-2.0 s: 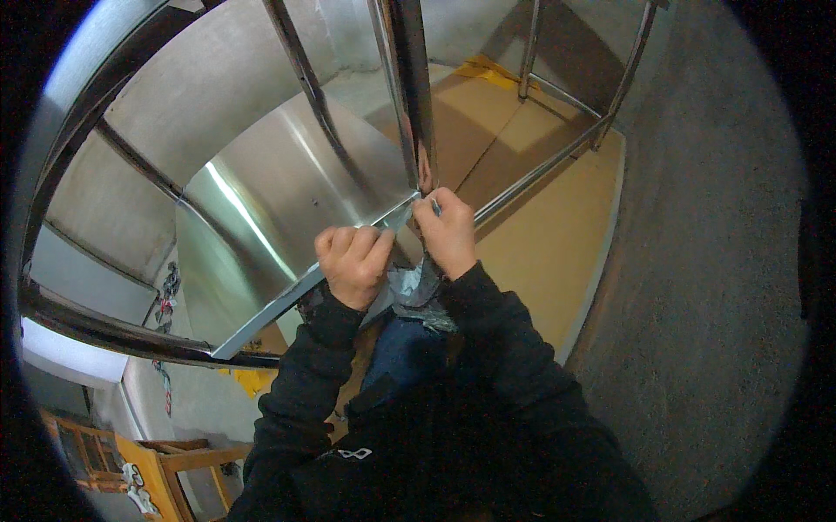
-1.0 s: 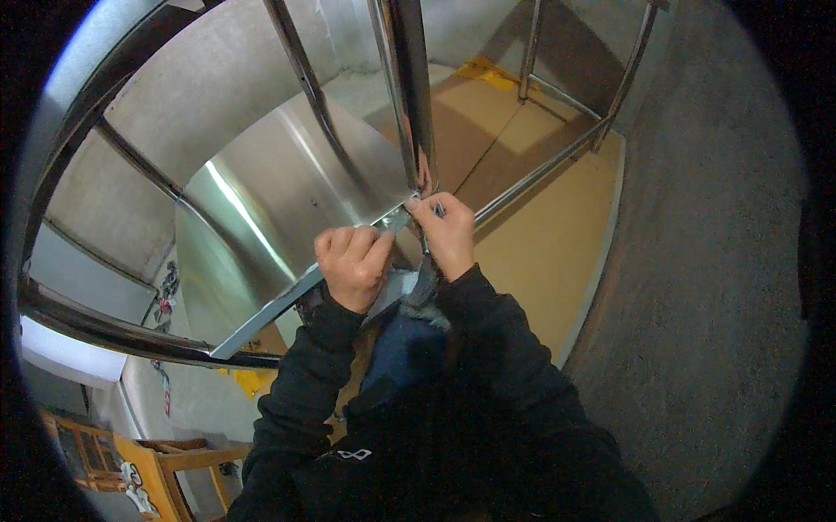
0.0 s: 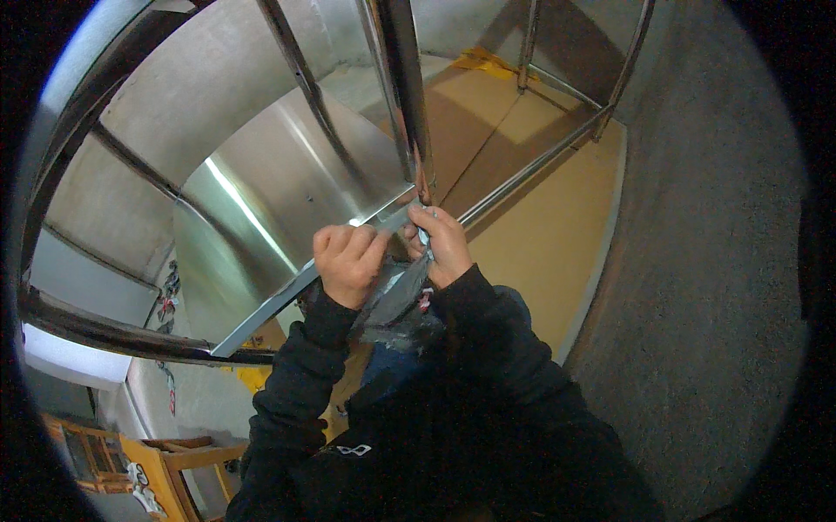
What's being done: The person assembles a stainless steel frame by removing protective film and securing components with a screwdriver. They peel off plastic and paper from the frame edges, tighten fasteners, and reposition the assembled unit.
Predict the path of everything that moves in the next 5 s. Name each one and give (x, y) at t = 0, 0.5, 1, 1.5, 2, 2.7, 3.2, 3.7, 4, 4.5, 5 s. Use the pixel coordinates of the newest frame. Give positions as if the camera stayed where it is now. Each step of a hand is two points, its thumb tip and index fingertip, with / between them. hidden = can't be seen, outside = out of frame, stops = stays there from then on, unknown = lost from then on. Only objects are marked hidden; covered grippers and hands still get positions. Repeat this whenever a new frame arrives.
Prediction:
crumpled grey-blue protective film strip: (398, 303) (387, 326) (388, 340) (377, 370) (368, 366) (333, 377) (330, 403) (324, 404) (304, 399) (299, 396) (295, 403)
left hand: (379, 245)/(384, 234) (370, 265)/(377, 250) (363, 303)/(370, 285) (351, 360)/(356, 346) (348, 410)/(350, 401) (353, 447)/(348, 444) (327, 439)/(333, 447) (253, 388)/(277, 387) (229, 335)/(258, 335) (229, 340)/(241, 338) (220, 359)/(226, 363)
right hand: (415, 207)/(413, 217) (395, 249)/(397, 259) (388, 282)/(392, 288) (370, 338)/(379, 346) (359, 386)/(368, 384) (291, 321)/(289, 333) (289, 384)/(298, 390) (292, 419)/(302, 421) (292, 419)/(305, 421) (290, 420)/(301, 423) (284, 414)/(293, 411)

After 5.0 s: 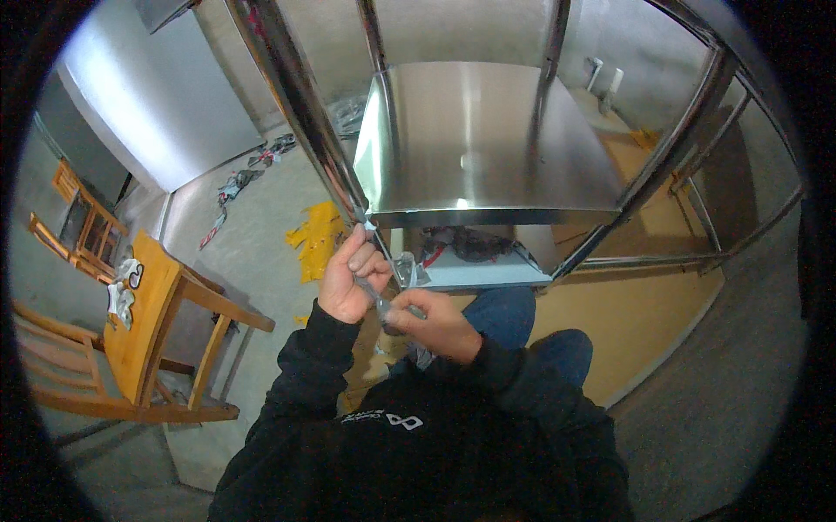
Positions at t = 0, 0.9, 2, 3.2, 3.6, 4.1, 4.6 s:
crumpled grey-blue protective film strip: (405, 313) (478, 315) (478, 301) (472, 310) (471, 314) (473, 327) (471, 335)
dark grey protective film sheet: (473, 245) (473, 245) (463, 257) (457, 258) (464, 264) (462, 268) (466, 278)
left hand: (356, 227)/(361, 234) (409, 237)/(407, 222) (447, 231)/(442, 229) (433, 262)/(428, 253) (439, 280)/(437, 266) (442, 297)/(442, 286) (439, 312)/(444, 302)
right hand: (388, 316)/(392, 319) (519, 271)/(520, 279) (491, 249)/(504, 242) (498, 257)/(498, 248) (497, 269)/(500, 263) (496, 282)/(496, 270) (498, 296)/(497, 280)

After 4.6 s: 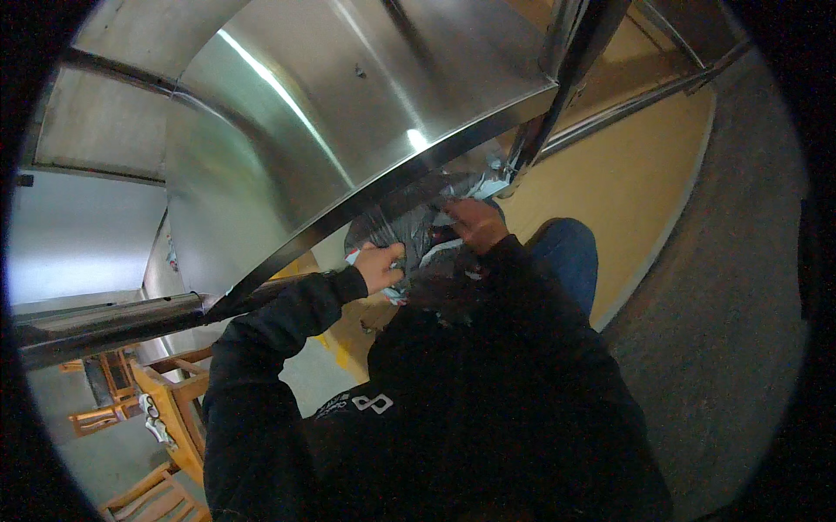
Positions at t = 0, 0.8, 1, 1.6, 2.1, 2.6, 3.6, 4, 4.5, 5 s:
crumpled grey-blue protective film strip: (444, 284) (450, 295) (453, 298) (457, 316) (473, 310) (459, 282) hidden hidden hidden hidden
dark grey protective film sheet: (408, 224) (420, 233) (420, 236) (424, 252) (429, 259) (412, 257) (393, 258) (401, 253) (406, 266) (411, 276)
left hand: (398, 275)/(400, 260) (404, 298)/(411, 282) (403, 304)/(412, 289) (401, 331)/(417, 325) (412, 322)/(416, 309) (413, 293)/(406, 270) (384, 258)/(379, 244) (398, 265)/(385, 236) (383, 271)/(384, 260) (391, 289)/(391, 276)
right hand: (455, 225)/(445, 207) (471, 255)/(457, 238) (473, 261)/(461, 243) (486, 287)/(470, 269) (491, 292)/(482, 270) (457, 213)/(459, 198) (400, 212)/(395, 197) (418, 237)/(408, 228) (426, 260)/(415, 250) (434, 266)/(426, 261)

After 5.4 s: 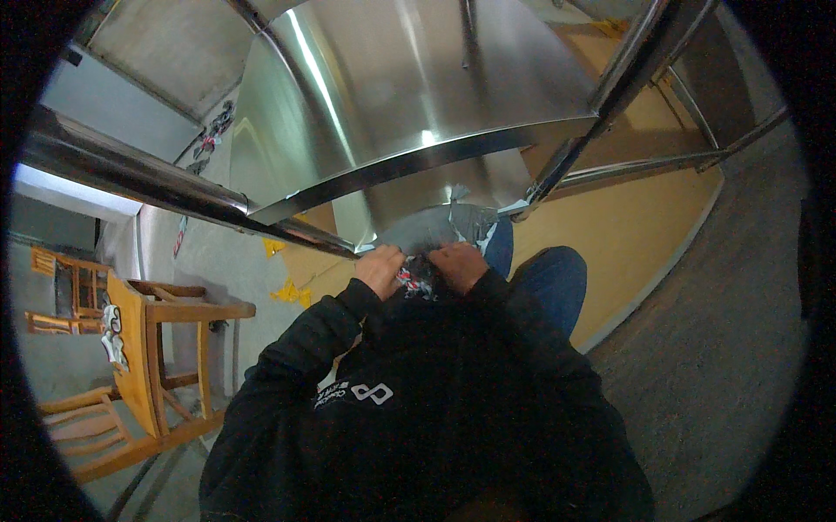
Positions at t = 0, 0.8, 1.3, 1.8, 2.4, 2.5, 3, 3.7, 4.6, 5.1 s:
dark grey protective film sheet: (421, 261) (430, 264) (436, 241) (433, 243) (433, 262) (433, 263) (432, 273) (422, 295) (204, 226) (179, 234)
left hand: (397, 279)/(400, 264) (401, 297)/(403, 282) (417, 249)/(422, 212) (414, 244)/(415, 229) (411, 260)/(418, 249) (411, 261)/(418, 250) (414, 273)/(421, 261) (398, 314)/(397, 273) (174, 229)/(192, 219) (373, 301)/(373, 300)
right hand: (438, 266)/(432, 258) (450, 287)/(440, 276) (464, 241)/(456, 212) (450, 230)/(448, 225) (457, 245)/(454, 242) (458, 247)/(454, 244) (457, 263)/(454, 258) (451, 296)/(444, 280) (498, 275)/(498, 263) (490, 287)/(490, 283)

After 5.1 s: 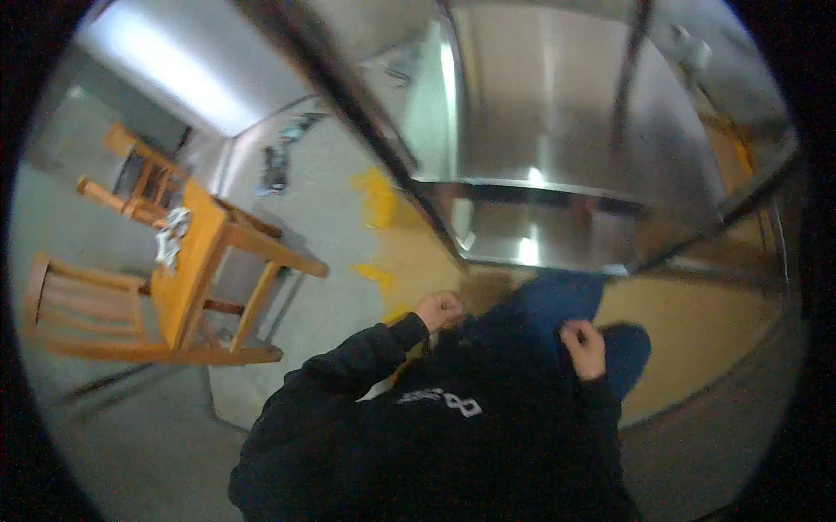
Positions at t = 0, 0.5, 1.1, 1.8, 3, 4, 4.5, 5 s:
stainless steel frame with shelves: (555, 111) (555, 111) (555, 111) (569, 125) (556, 63) (548, 94) stops
left hand: (455, 308)/(455, 307) (476, 258)/(482, 248) (472, 265)/(474, 260) (440, 217)/(429, 216) (515, 113)/(516, 112) (506, 258)/(503, 252) (584, 218)/(585, 211) (581, 218)/(580, 216)
right hand: (566, 335)/(567, 331) (559, 333)/(561, 327) (556, 334)/(561, 327) (710, 247)/(724, 233) (653, 171)/(665, 159) (595, 264)/(593, 265) (585, 266)/(585, 271) (581, 270)/(582, 273)

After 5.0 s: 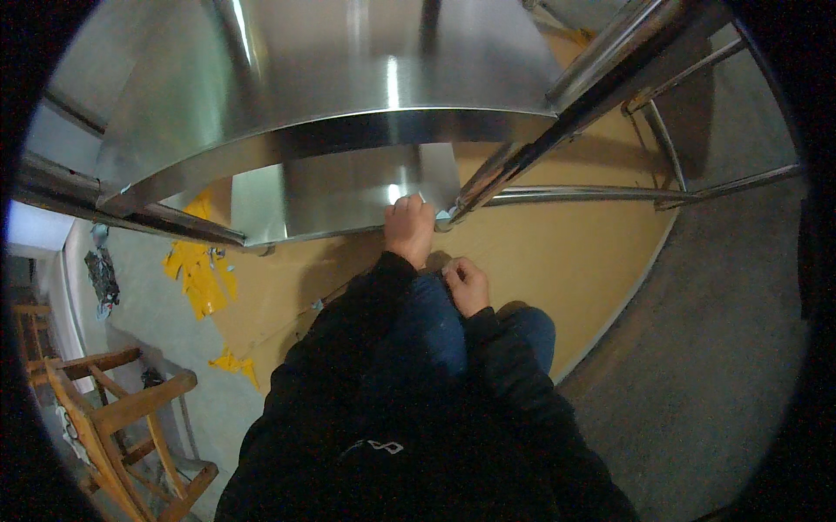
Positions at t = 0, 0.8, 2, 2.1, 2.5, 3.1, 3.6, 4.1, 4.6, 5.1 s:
left hand: (427, 217)/(425, 214) (431, 213)/(430, 212) (427, 265)/(428, 254) (427, 274)/(424, 264) (402, 218)/(406, 234) (404, 229)/(404, 241) (414, 225)/(416, 241) (416, 230)/(411, 244) (412, 233)/(411, 240) (424, 226)/(424, 234)
right hand: (446, 270)/(448, 271) (444, 272)/(446, 269) (417, 218)/(411, 229) (415, 215)/(409, 226) (416, 223)/(415, 232) (420, 222)/(418, 233) (424, 230)/(422, 241) (433, 220)/(432, 230) (433, 229)/(432, 235) (439, 225)/(437, 232)

